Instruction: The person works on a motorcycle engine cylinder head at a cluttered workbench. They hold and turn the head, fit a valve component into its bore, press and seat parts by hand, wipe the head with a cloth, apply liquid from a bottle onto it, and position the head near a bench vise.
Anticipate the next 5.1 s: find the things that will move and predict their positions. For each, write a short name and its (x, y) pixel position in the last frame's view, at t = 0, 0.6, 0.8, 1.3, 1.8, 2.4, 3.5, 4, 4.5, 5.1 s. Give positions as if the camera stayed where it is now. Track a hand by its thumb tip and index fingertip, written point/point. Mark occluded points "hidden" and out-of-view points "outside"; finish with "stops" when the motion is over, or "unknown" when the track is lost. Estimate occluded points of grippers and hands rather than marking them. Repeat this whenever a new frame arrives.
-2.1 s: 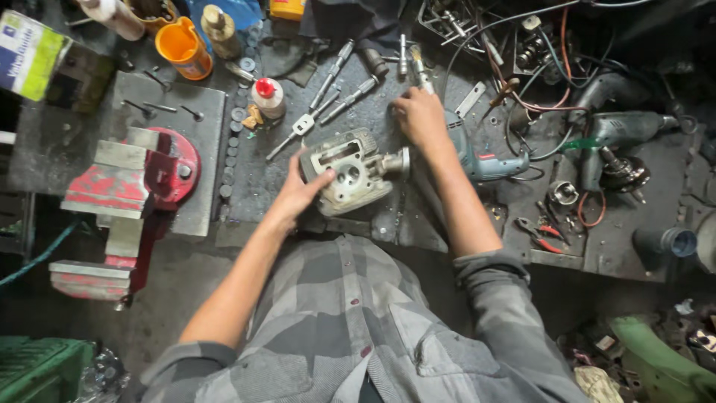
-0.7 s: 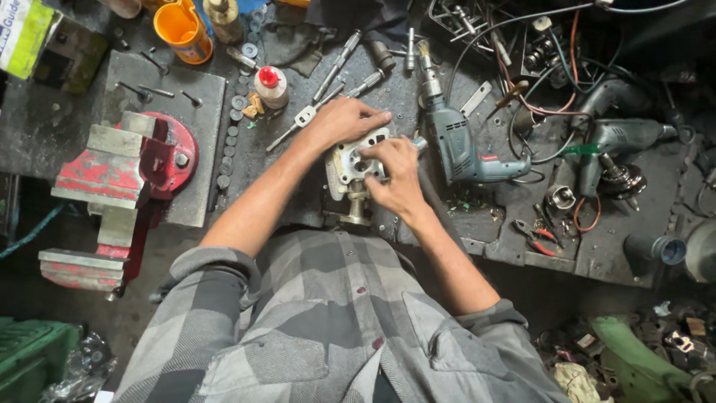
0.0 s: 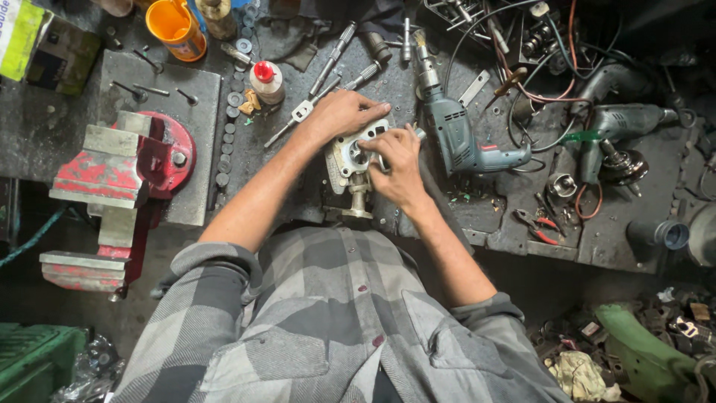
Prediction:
left hand: (389, 111)/(380, 110) (344, 92)/(341, 83) (327, 174)/(318, 174) (348, 180)/(330, 175) (348, 179)/(344, 172) (350, 175)/(344, 170) (351, 176)/(338, 171) (349, 175)/(346, 166) (350, 178)/(335, 171) (354, 177)/(329, 166)
right hand: (370, 165)/(360, 146) (361, 172)/(366, 144) (362, 171)/(374, 139) (359, 173)/(361, 146) (359, 174)/(358, 158) (359, 167)/(360, 153) (360, 164)/(362, 152) (361, 165)/(364, 150) (624, 30)/outside (362, 149)/(370, 142)

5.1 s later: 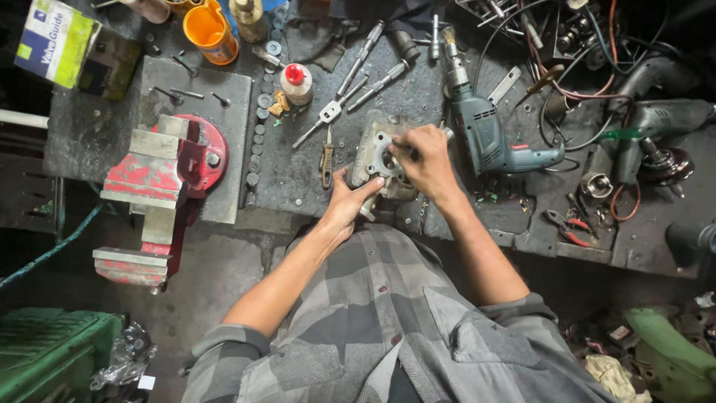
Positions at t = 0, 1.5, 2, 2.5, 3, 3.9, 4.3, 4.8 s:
metal engine cylinder head: (387, 158) (387, 155) (389, 156) (391, 156) (391, 160) (364, 165) (391, 160) (395, 164)
thin steel engine valve: (401, 147) hidden hidden hidden (645, 84) (444, 95) (375, 98) (388, 214)
right hand: (390, 151)/(399, 145) (388, 173)/(394, 158) (389, 172)/(393, 158) (394, 171)/(398, 157) (673, 75)/(695, 47) (205, 93)/(207, 82) (395, 110)/(401, 105) (386, 230)/(382, 196)

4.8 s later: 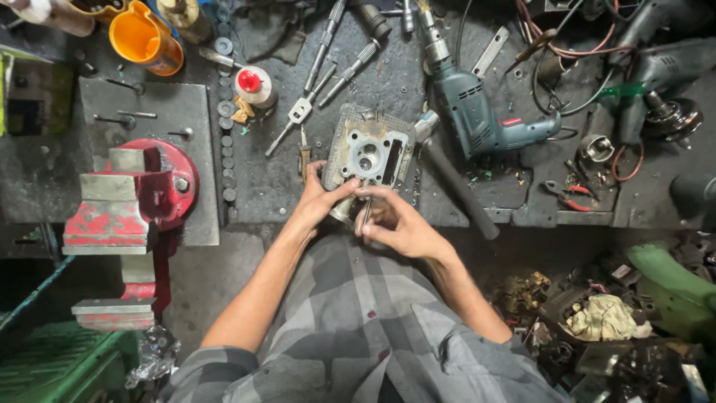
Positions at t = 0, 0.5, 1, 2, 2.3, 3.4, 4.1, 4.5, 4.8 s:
metal engine cylinder head: (370, 153) (367, 156) (382, 155) (368, 149) (359, 156) (371, 223) hidden hidden hidden
thin steel engine valve: (366, 214) (379, 148) (387, 146) hidden hidden hidden hidden hidden hidden
left hand: (356, 183)/(330, 162) (355, 182)/(330, 162) (369, 185)/(338, 160) (368, 185)/(338, 161) (353, 196)/(329, 168) (387, 213)/(406, 148) unknown
right hand: (366, 232)/(358, 194) (389, 150)/(398, 119) (399, 150)/(399, 144) (374, 163)/(374, 151) (374, 123)/(369, 106) (411, 285)/(462, 186) unknown

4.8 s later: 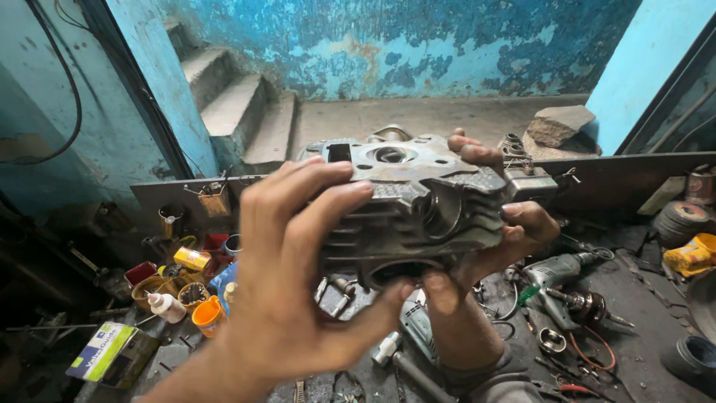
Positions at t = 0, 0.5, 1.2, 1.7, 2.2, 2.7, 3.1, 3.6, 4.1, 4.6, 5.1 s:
metal engine cylinder head: (401, 204) (410, 198) (411, 209) (417, 230) (422, 238) (400, 246) (341, 279) (296, 390) outside outside outside
left hand: (396, 282)/(353, 183) (402, 273)/(410, 133) (388, 278)/(379, 175) (398, 295)/(386, 197) (398, 311)/(392, 210) (362, 283)/(339, 90) (264, 262)/(307, 238) outside/(253, 374) outside outside outside
right hand: (430, 266)/(513, 209) (435, 260)/(511, 206) (429, 268)/(498, 217) (433, 287)/(502, 236) (433, 296)/(501, 247) (440, 309)/(512, 256) (379, 325)/(421, 282) (333, 362)/(324, 345) outside outside outside

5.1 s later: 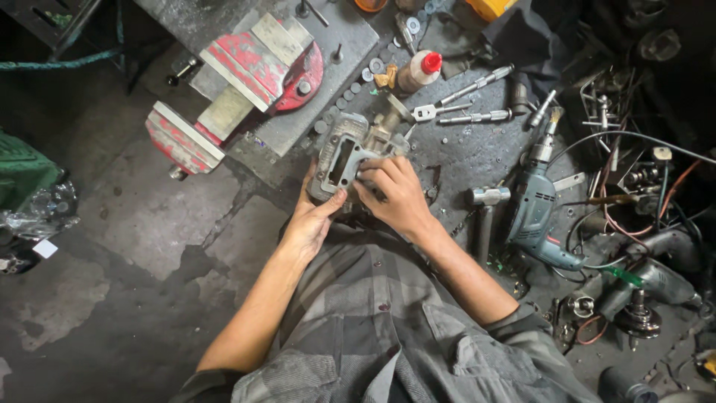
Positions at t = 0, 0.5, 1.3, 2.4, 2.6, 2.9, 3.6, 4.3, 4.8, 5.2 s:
metal engine cylinder head: (356, 159) (363, 160) (372, 165) (344, 174) (320, 185) (273, 179) (233, 91) (241, 102) (229, 93) (218, 88)
steel handle of red vise: (177, 174) (177, 174) (177, 174) (177, 174) (177, 174) (177, 174) (177, 174) (180, 165) (217, 179) (119, 144)
left hand: (344, 195)/(320, 159) (347, 190)/(320, 154) (355, 196)/(327, 153) (331, 214)/(341, 196) (311, 228)/(323, 206) (303, 235)/(278, 192) (251, 181)/(216, 143) (177, 162)/(173, 157) (243, 181)/(241, 162) (108, 129)/outside
right hand: (366, 189)/(372, 181) (604, 46)/(632, 33) (352, 41)/(360, 29) (385, 170)/(399, 129) (358, 188)/(375, 133) (331, 183)/(332, 133) (278, 56)/(270, 48) (300, 135)/(270, 134) (263, 130)/(256, 117) (252, 125)/(244, 114)

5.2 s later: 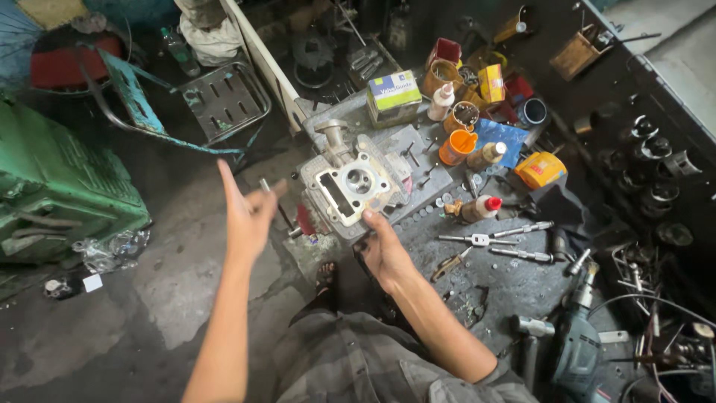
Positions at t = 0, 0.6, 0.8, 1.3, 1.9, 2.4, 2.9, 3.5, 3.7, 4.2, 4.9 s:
steel handle of red vise: (279, 206) (303, 252) (265, 188) (303, 260) (307, 272) (281, 230) (284, 235) (308, 273) (296, 259) (281, 240) (268, 210)
left hand: (274, 196)/(221, 165) (301, 259)/(271, 216) (256, 174)/(220, 147) (305, 271)/(266, 230) (313, 279)/(280, 244) (274, 206)/(255, 178) (276, 240)/(233, 193) (316, 291)/(297, 254) (301, 265)/(252, 227) (291, 243)/(254, 214) (260, 183)/(239, 154)

